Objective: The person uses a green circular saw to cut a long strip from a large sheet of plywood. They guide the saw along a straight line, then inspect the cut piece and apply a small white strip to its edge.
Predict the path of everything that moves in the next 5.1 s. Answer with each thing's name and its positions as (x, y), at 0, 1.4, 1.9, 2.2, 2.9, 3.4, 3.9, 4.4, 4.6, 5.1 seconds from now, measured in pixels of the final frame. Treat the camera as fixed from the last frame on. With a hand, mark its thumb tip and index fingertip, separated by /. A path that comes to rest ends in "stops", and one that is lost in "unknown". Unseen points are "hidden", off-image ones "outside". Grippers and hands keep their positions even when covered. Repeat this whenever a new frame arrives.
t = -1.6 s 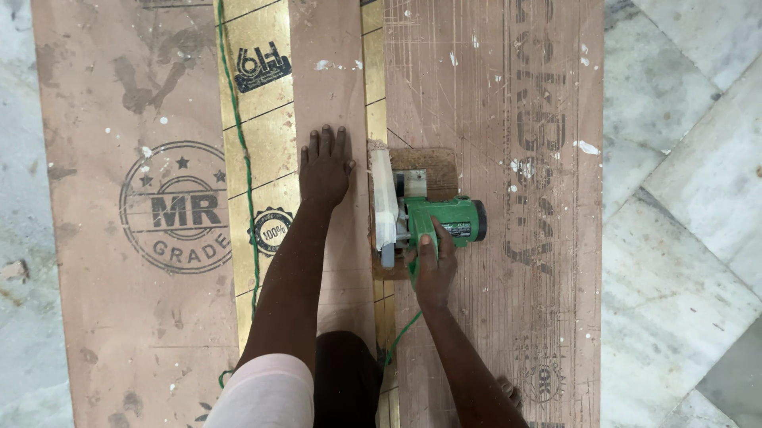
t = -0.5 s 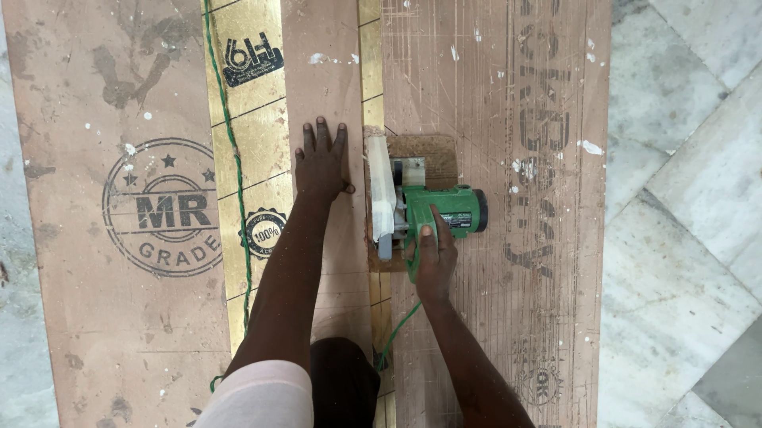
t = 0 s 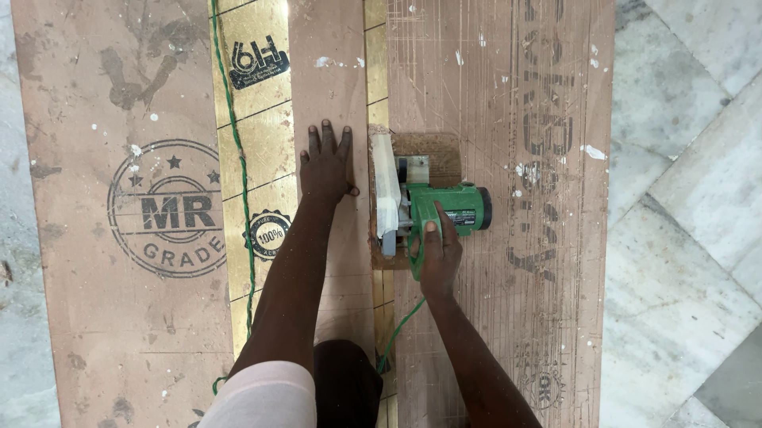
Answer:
green circular saw: (429, 204) (426, 191) (426, 183) (425, 182) (427, 178) (425, 175) (424, 170) (425, 165) (425, 163) (426, 159)
left hand: (357, 194)/(347, 126) (356, 192)/(346, 125) (357, 190)/(347, 122) (355, 192)/(349, 116) (355, 194)/(350, 116) (354, 193)/(350, 115) (354, 193)/(350, 116) (353, 193)/(348, 115) (354, 193)/(348, 114) (357, 189)/(333, 138)
right hand: (432, 222)/(433, 203) (431, 206)/(432, 187) (431, 199)/(432, 180) (429, 196)/(432, 179) (429, 189)/(433, 171) (428, 185)/(430, 167) (428, 181)/(431, 163) (428, 176)/(430, 158) (428, 173)/(430, 155) (430, 167)/(431, 150)

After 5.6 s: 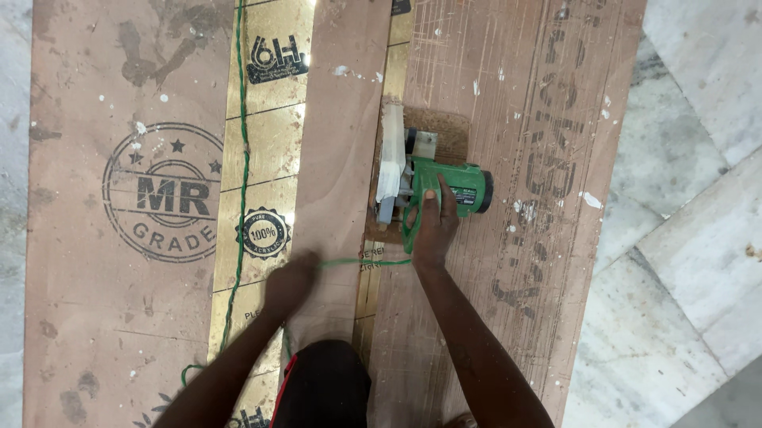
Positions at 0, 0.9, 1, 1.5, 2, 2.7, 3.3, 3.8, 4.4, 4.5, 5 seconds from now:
green circular saw: (430, 182) (433, 166) (433, 163) (437, 154) (437, 141) (439, 133) (440, 124) (446, 111) (441, 114) (440, 112) (436, 111)
green power cord: (239, 262) (249, 185) (249, 181) (253, 164) (254, 139) (249, 218) stops
left hand: (312, 265)/(309, 259) (354, 97)/(350, 49) (357, 100)/(357, 47) (352, 105)/(365, 42) (360, 116)/(368, 34) (350, 122)/(370, 36) (357, 108)/(371, 38) (360, 101)/(374, 34) (356, 105)/(370, 39) stops
right hand: (431, 192)/(434, 174) (433, 181)/(437, 165) (432, 179)/(438, 164) (434, 175)/(441, 160) (435, 166)/(441, 153) (437, 159)/(443, 146) (437, 153)/(444, 139) (438, 141)/(448, 130) (437, 143)/(444, 129) (438, 141)/(445, 128) (439, 133)/(443, 124)

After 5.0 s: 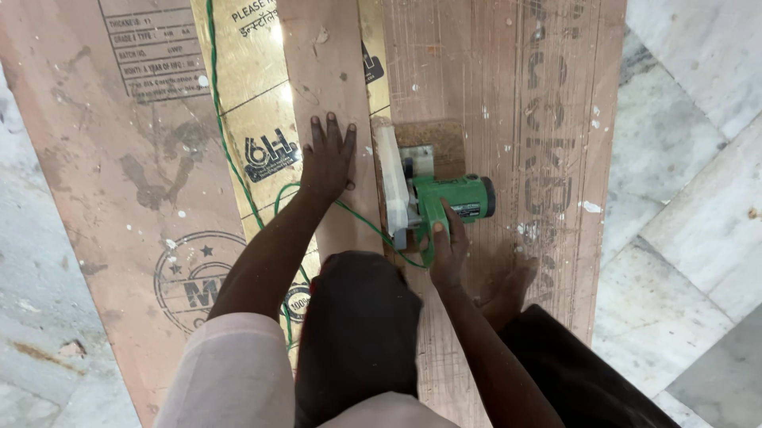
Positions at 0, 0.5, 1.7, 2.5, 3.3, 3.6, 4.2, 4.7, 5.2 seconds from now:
green circular saw: (431, 196) (430, 194) (415, 179) (412, 169) (412, 159) (414, 156) (413, 149) (416, 141) (417, 129)
left hand: (353, 186)/(352, 125) (352, 188)/(352, 126) (349, 184)/(351, 125) (348, 164)/(353, 114) (343, 186)/(352, 115) (344, 180)/(351, 111) (344, 169)/(349, 99) (346, 159)/(349, 88) (346, 105)/(344, 53)
right hand: (438, 223)/(440, 201) (438, 216)/(440, 195) (437, 199)/(432, 177) (435, 187)/(430, 165) (434, 173)/(431, 152) (436, 170)/(431, 148) (433, 161)/(430, 140) (434, 152)/(432, 131) (435, 142)/(433, 123)

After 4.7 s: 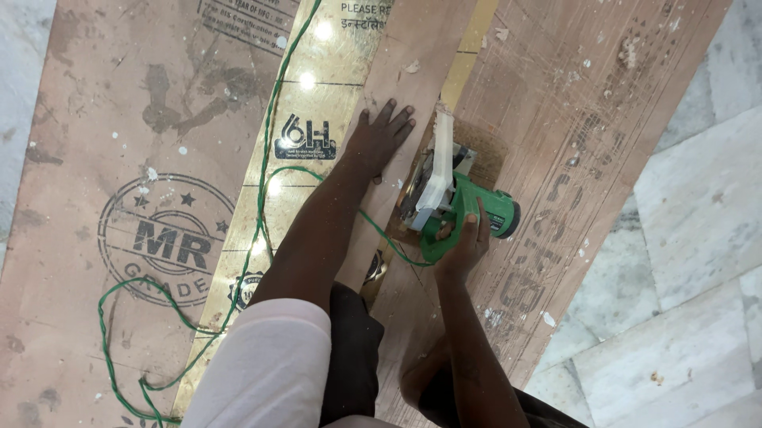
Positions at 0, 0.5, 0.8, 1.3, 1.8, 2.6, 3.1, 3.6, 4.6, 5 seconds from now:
green circular saw: (458, 197) (463, 187) (465, 184) (471, 171) (476, 161) (482, 151) (486, 143) (494, 140) (503, 126) (506, 122)
left hand: (374, 178)/(412, 119) (401, 132)/(426, 90) (410, 116)/(424, 87) (415, 99)/(424, 70) (393, 138)/(425, 69) (413, 102)/(425, 72) (412, 107)/(430, 64) (396, 146)/(431, 67) (400, 142)/(434, 65) (401, 141)/(435, 65)
right hand: (472, 215)/(474, 196) (476, 208)/(478, 189) (478, 203)/(479, 185) (483, 193)/(485, 176) (487, 182)/(489, 166) (492, 172)/(493, 159) (495, 165)/(496, 151) (497, 160)/(499, 145) (503, 145)/(506, 130) (506, 139)/(509, 124)

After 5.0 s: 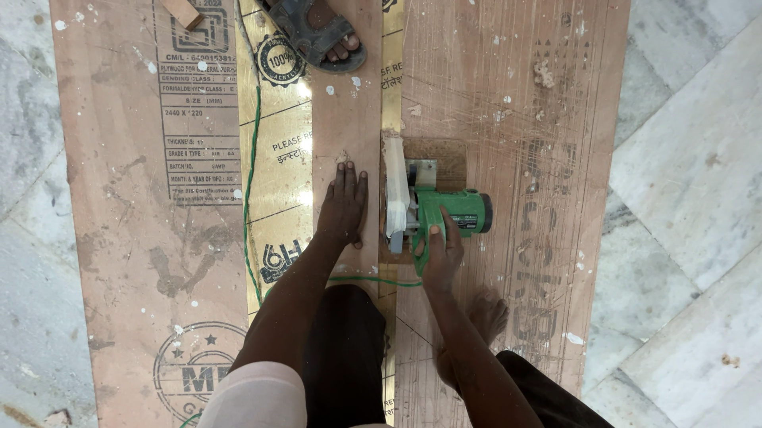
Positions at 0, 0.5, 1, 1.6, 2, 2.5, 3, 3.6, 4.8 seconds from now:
green circular saw: (432, 208) (432, 200) (432, 193) (433, 184) (434, 176) (436, 170) (434, 165) (435, 152) (435, 138)
left hand: (359, 239)/(361, 172) (358, 239)/(360, 171) (361, 229)/(360, 170) (356, 171)/(367, 105) stops
right hand: (435, 226)/(438, 206) (435, 218)/(438, 199) (435, 210)/(438, 192) (435, 201)/(440, 183) (435, 195)/(441, 177) (436, 186)/(440, 170) (436, 178)/(440, 161) (437, 166)/(442, 151) (438, 148)/(442, 133)

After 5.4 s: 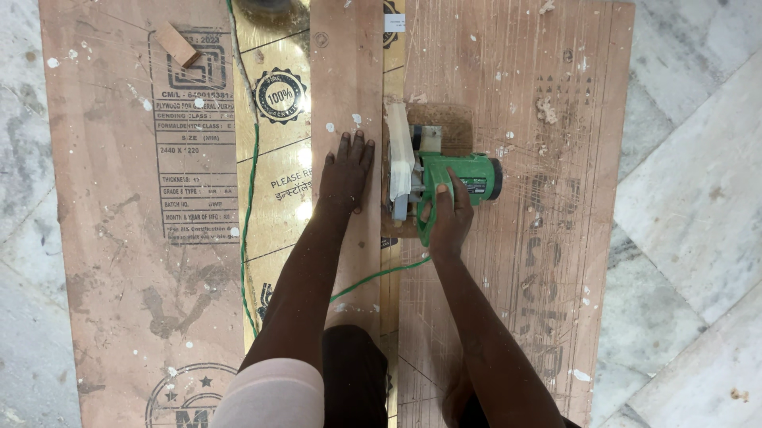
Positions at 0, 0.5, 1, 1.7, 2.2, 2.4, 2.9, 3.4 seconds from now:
green circular saw: (438, 174) (437, 167) (438, 160) (440, 142) (441, 133) (442, 127) (441, 119) (443, 107)
left hand: (353, 210)/(370, 140) (358, 184)/(367, 138) (357, 134)/(368, 104) (358, 130)/(364, 47) (362, 131)/(365, 44) (362, 128)/(366, 44) (359, 122)/(369, 33) (356, 116)/(370, 30)
right hand: (442, 186)/(444, 169) (442, 180)/(444, 162) (443, 173)/(445, 156) (443, 166)/(448, 149) (442, 157)/(447, 141) (442, 151)/(448, 135) (442, 142)/(448, 126) (444, 131)/(448, 113)

